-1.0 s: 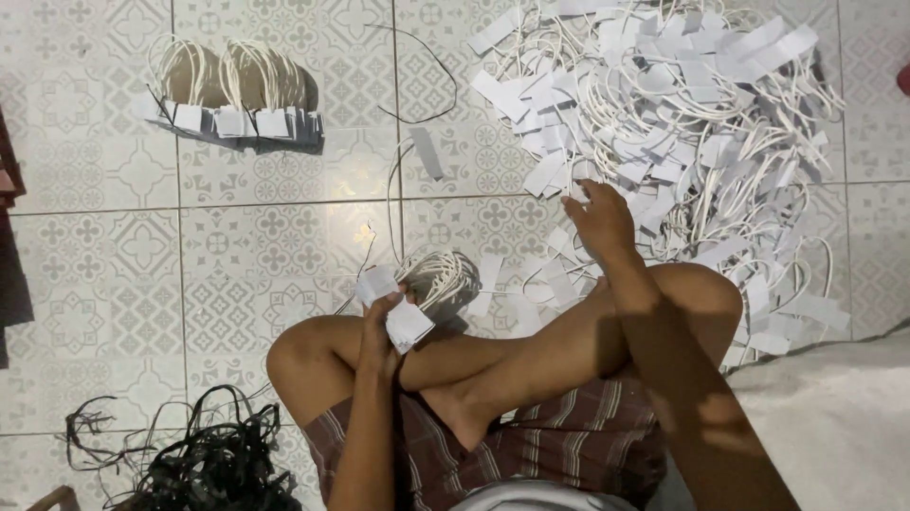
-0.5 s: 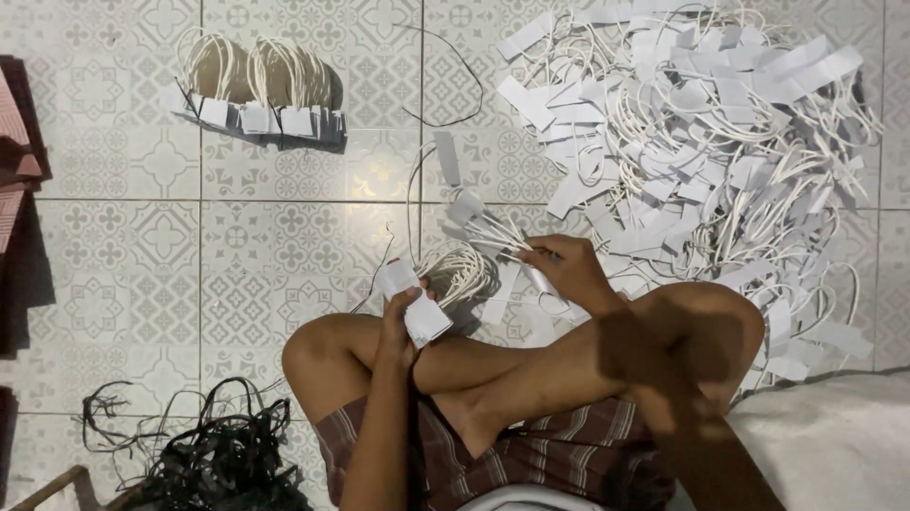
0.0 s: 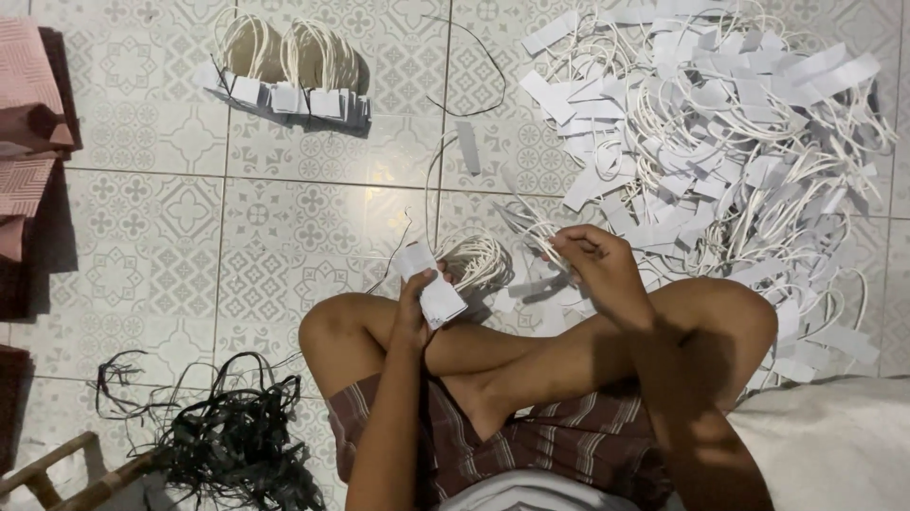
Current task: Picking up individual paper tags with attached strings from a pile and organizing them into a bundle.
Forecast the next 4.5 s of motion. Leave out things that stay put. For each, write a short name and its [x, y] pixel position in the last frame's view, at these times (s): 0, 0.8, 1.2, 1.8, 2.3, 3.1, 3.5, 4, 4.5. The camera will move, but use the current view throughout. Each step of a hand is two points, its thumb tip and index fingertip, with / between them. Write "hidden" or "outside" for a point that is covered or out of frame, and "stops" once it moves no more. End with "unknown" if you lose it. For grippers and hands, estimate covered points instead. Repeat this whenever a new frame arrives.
bundle of white paper tags with strings: [446, 278] [449, 276] [445, 277] [441, 276] [431, 278] [438, 278] [438, 279] [444, 297] [484, 345]
small bunch of white tags with string loops: [530, 231] [522, 267] [518, 275] [525, 263] [552, 259] [566, 230] [564, 233] [483, 312] hidden
left hand: [436, 275]/[429, 264] [439, 270]/[431, 258] [431, 271]/[433, 262] [421, 269]/[434, 264] [408, 272]/[421, 264] [416, 274]/[430, 265] [418, 271]/[432, 263] [426, 325]/[414, 252] [494, 393]/[454, 290]
right hand: [557, 243]/[553, 243] [509, 321]/[506, 273] [512, 304]/[508, 292] [541, 272]/[529, 263] [618, 249]/[613, 233] [641, 235]/[643, 226] [649, 237]/[647, 224] [573, 280]/[566, 266] [558, 311]/[557, 294]

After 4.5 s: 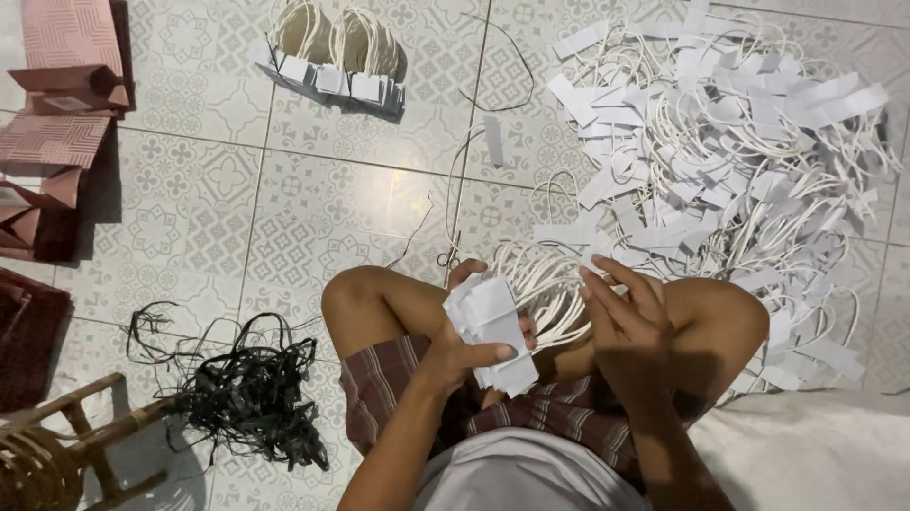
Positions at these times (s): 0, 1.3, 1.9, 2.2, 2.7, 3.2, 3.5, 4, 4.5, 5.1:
bundle of white paper tags with strings: [506, 315] [519, 371] [528, 372] [529, 370] [529, 380] [527, 380] [524, 371] [487, 355] [480, 344] [421, 293]
left hand: [513, 359]/[481, 264] [543, 421]/[516, 314] [541, 410]/[530, 294] [537, 407]/[531, 282] [540, 443]/[517, 273] [537, 438]/[518, 270] [535, 433]/[514, 269] [477, 387]/[476, 274] [456, 386]/[447, 257] [390, 294]/[404, 271]
right hand: [577, 289]/[579, 272] [519, 492]/[529, 350] [549, 458]/[507, 364] [540, 440]/[503, 370] [537, 448]/[481, 386] [524, 443]/[486, 392] [518, 425]/[490, 391] [508, 467]/[490, 353] [532, 332]/[536, 268] [539, 288]/[541, 269]

